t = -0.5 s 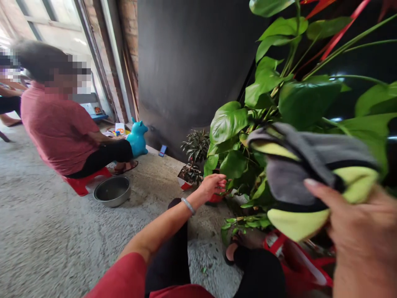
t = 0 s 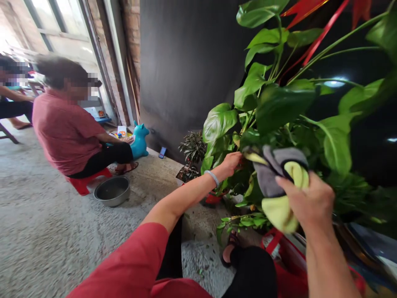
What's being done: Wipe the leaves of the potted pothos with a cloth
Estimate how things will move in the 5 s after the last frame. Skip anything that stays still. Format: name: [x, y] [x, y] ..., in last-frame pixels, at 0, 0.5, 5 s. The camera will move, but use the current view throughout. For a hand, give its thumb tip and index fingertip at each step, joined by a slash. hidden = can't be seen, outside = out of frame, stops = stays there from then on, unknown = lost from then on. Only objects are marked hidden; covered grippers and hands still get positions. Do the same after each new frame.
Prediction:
gray and yellow cloth: [280, 182] [273, 175] [216, 166]
right hand: [285, 175]/[302, 180] [272, 169]/[286, 170] [213, 173]/[221, 175]

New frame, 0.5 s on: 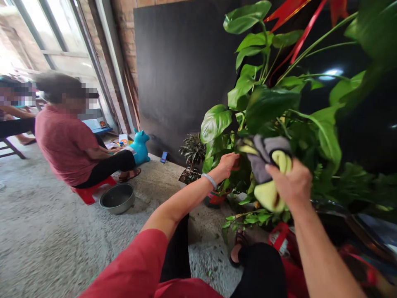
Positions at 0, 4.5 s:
gray and yellow cloth: [269, 170] [215, 166]
left hand: [239, 156]/[237, 157] [207, 168]/[207, 169]
right hand: [268, 164]/[281, 164] [213, 172]/[221, 174]

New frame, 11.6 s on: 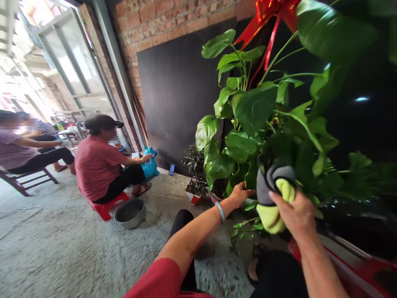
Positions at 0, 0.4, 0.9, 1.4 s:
gray and yellow cloth: [275, 192] [273, 166] [266, 175] [302, 155]
left hand: [255, 192]/[251, 188] [247, 183]/[249, 184] stops
right hand: [275, 194]/[285, 196] [271, 180]/[283, 181] [265, 184]/[272, 183] [292, 167]/[306, 168]

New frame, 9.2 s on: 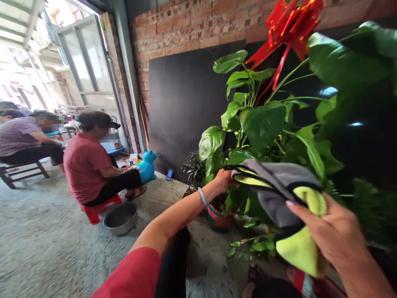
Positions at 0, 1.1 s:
gray and yellow cloth: [290, 205] [350, 182]
left hand: [239, 171]/[240, 171] [284, 179]/[285, 179]
right hand: [286, 195]/[294, 194] [341, 184]/[361, 189]

